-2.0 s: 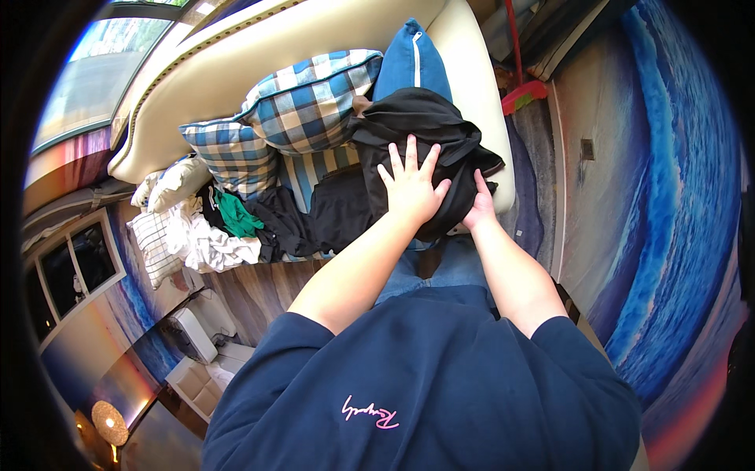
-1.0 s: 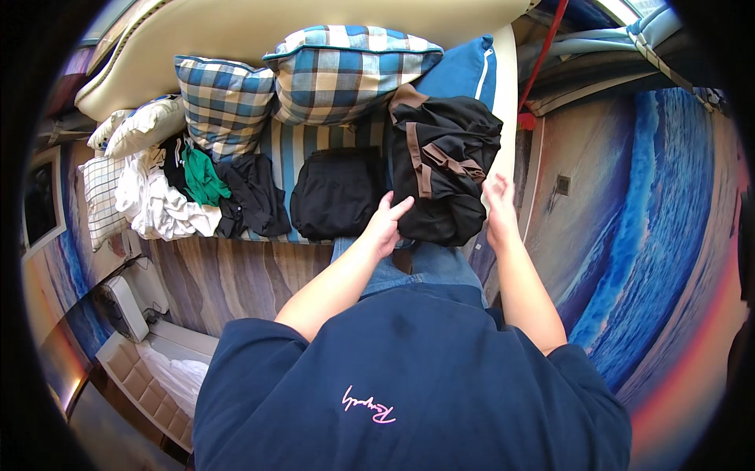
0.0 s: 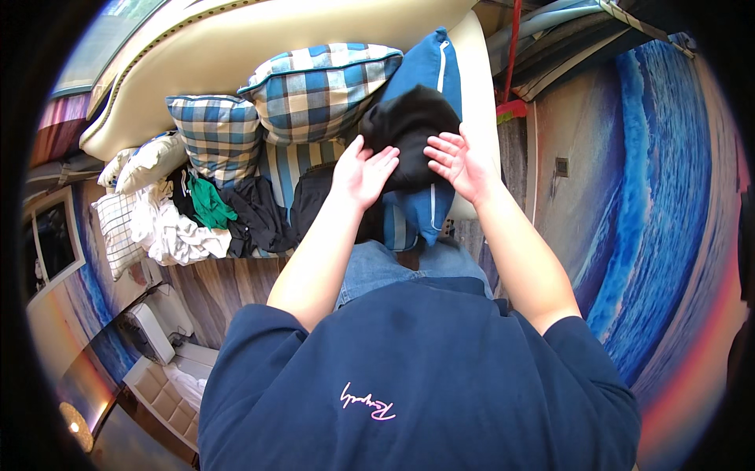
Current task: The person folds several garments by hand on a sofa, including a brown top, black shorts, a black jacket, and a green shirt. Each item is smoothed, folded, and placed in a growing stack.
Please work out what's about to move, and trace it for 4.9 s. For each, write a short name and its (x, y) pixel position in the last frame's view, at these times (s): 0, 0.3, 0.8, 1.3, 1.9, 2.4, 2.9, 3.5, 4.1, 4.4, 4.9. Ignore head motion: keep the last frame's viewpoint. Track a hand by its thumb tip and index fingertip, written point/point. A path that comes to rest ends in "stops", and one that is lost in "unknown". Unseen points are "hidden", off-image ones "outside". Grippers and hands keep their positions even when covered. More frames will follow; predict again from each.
black top with brown trim: (409, 135) (421, 139) (384, 192) (316, 236) (323, 212) (315, 211) stops
black hooded jacket: (256, 215) (256, 215) (256, 215) (256, 215) (256, 215) (256, 215) (256, 215) (269, 212) (177, 246) (144, 247) (319, 202)
left hand: (363, 140)/(380, 141) (409, 155)/(387, 162) (366, 215)/(369, 189) (307, 246)/(307, 227) (334, 251)/(333, 221) (316, 254)/(312, 236) (289, 227)/(294, 227) (284, 217)/(288, 215) (199, 281)/(208, 264) (184, 322)/(176, 308) (247, 132)/(258, 116)
right hand: (461, 128)/(442, 137) (459, 148)/(495, 144) (449, 174)/(428, 168) (352, 229)/(358, 212) (353, 251)/(347, 221) (335, 245)/(336, 219) (278, 271)/(284, 252) (280, 270)/(291, 263) (226, 236)/(212, 243) (223, 201)/(200, 200) (450, 165)/(382, 147)

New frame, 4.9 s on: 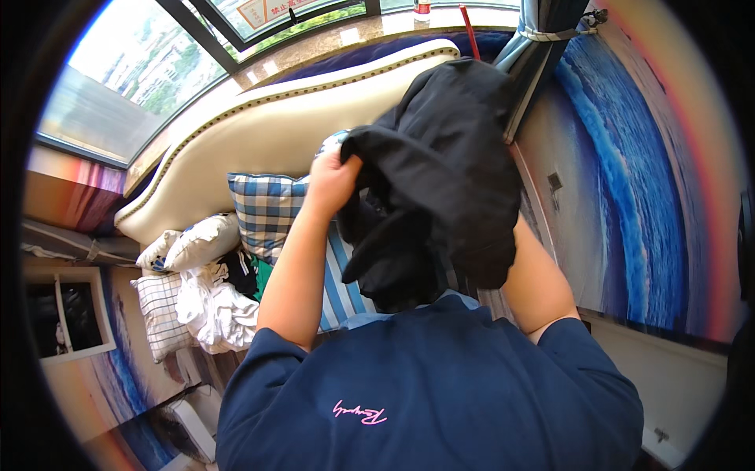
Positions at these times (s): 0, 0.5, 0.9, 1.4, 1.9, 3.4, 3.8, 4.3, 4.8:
black hooded jacket: (434, 183) (451, 182) (469, 210) (470, 149) (458, 179) (455, 162) (445, 169) (425, 187) (431, 183)
left hand: (363, 158)/(368, 150) (414, 147)/(437, 133) (430, 248)/(460, 219) (325, 123)/(353, 107) (437, 211)/(400, 203) (403, 212)/(381, 212) (331, 222)/(346, 213) (358, 265)/(352, 256) (371, 273)/(363, 266)
right hand: (497, 144)/(466, 140) (471, 189)/(460, 180) (485, 200)/(478, 178) (565, 100)/(544, 98) (490, 192)/(497, 189) (570, 111)/(562, 99) (530, 103)/(519, 92) (445, 212)/(447, 219) (459, 185)/(466, 167)

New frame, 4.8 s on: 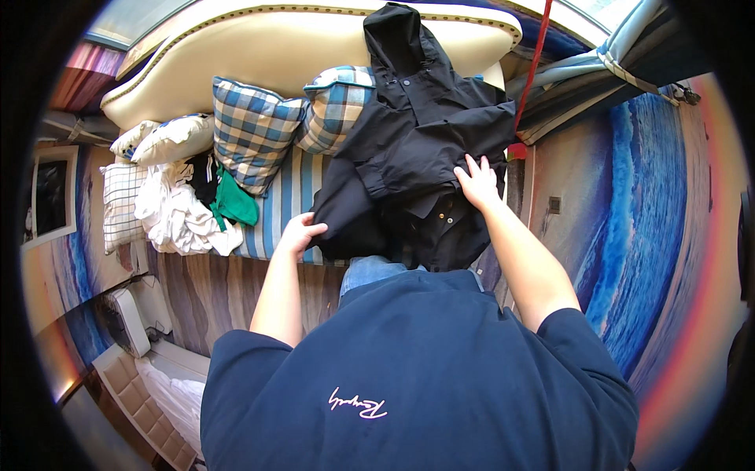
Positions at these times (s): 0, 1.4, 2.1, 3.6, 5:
black hooded jacket: (422, 159) (441, 147) (442, 138) (433, 159) (459, 159)
left hand: (325, 227)/(321, 215) (395, 220)/(400, 214) (462, 157)/(451, 144) (425, 238)/(436, 235) (413, 147)/(436, 144)
right hand: (454, 171)/(470, 155) (411, 198)/(396, 207) (489, 142)/(486, 153) (485, 224)/(471, 234) (518, 140)/(491, 138)

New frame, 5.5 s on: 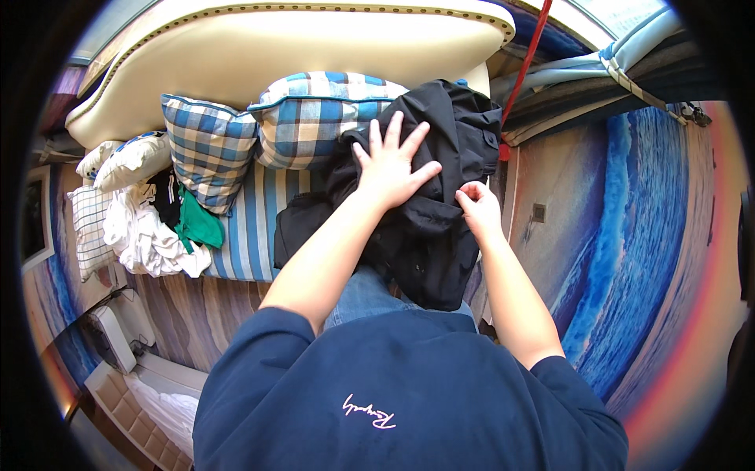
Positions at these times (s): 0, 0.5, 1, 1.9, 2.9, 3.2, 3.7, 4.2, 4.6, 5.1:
black hooded jacket: (425, 183) (422, 188) (422, 189) (439, 185) (421, 151) (495, 137) (481, 168) (431, 172) (429, 171) (398, 180)
left hand: (431, 168)/(421, 128) (354, 205)/(351, 204) (394, 255)/(413, 248) (303, 239)/(327, 227) (428, 183)/(401, 156) (452, 178)/(432, 140) (454, 195)/(448, 168) (410, 200)/(397, 176) (402, 152)/(404, 141) (357, 167)/(357, 161)
right hand: (458, 193)/(462, 192) (474, 262)/(470, 278) (462, 246)/(447, 251) (578, 167)/(562, 159) (506, 152)/(481, 145) (584, 173)/(556, 141) (555, 206)/(549, 182) (408, 250)/(391, 240) (420, 241)/(421, 212) (423, 189)/(439, 169)

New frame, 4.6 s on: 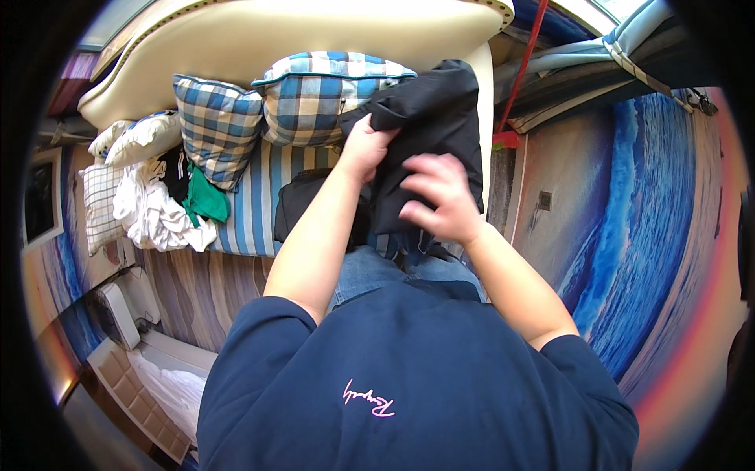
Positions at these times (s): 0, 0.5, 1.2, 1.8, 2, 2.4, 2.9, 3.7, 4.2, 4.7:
black hooded jacket: (425, 144) (392, 151) (299, 241) (296, 288) (283, 269) (294, 214) (283, 214) (200, 204) (231, 192) (217, 193)
left hand: (399, 125)/(401, 115) (359, 142)/(360, 138) (315, 188)/(331, 175) (288, 270)/(281, 237) (277, 242)/(272, 195) (316, 215)/(322, 192) (315, 229)/(319, 210) (221, 204)/(223, 186) (243, 207)/(238, 198) (256, 216)/(236, 207)
right hand: (411, 210)/(413, 181) (419, 162)/(439, 146) (412, 235)/(409, 194) (339, 258)/(341, 236) (327, 265)/(331, 244) (312, 240)/(314, 245) (337, 225)/(381, 217) (293, 209)/(311, 197) (279, 216)/(298, 207) (296, 203)/(316, 179)

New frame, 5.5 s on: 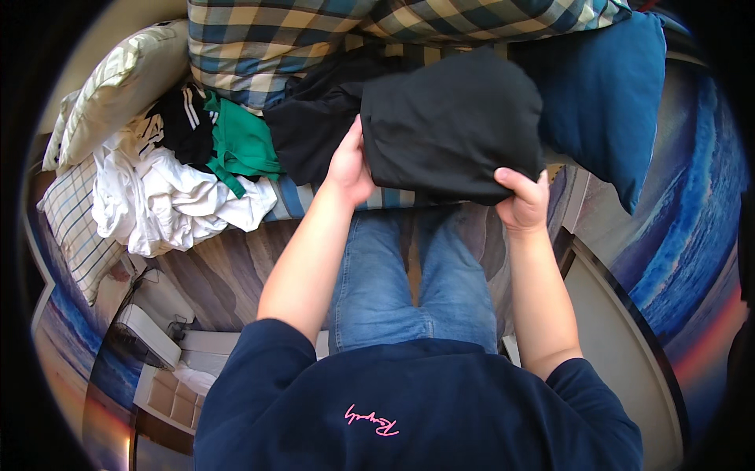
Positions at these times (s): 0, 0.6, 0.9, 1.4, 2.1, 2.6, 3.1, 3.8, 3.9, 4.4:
black top with brown trim: (452, 124) (315, 113) (342, 124) (349, 122) (342, 121) (342, 121) (353, 148) (369, 187) (375, 182) (423, 171)
black hooded jacket: (319, 124) hidden hidden hidden hidden hidden hidden (351, 198) (356, 195) (416, 187)
folded black shorts: hidden (459, 138) (459, 138) (459, 138) (476, 139) (506, 156) (333, 139) (347, 120) (360, 114) (441, 100)
left hand: (369, 124)/(395, 119) (276, 156)/(256, 129) (317, 155)/(298, 145) (312, 138)/(283, 129) (437, 158)/(423, 162) (475, 171)/(454, 151) (308, 159)/(309, 145) (318, 141)/(316, 133) (328, 133)/(327, 128) (369, 125)/(375, 126)
right hand: (498, 174)/(504, 131) (400, 158)/(393, 128) (376, 146)/(393, 138) (390, 145)/(398, 122) (513, 134)/(506, 133) (534, 163)/(517, 160) (412, 128)/(424, 116) (407, 119)/(399, 124) (415, 120)/(405, 125) (469, 115)/(459, 113)

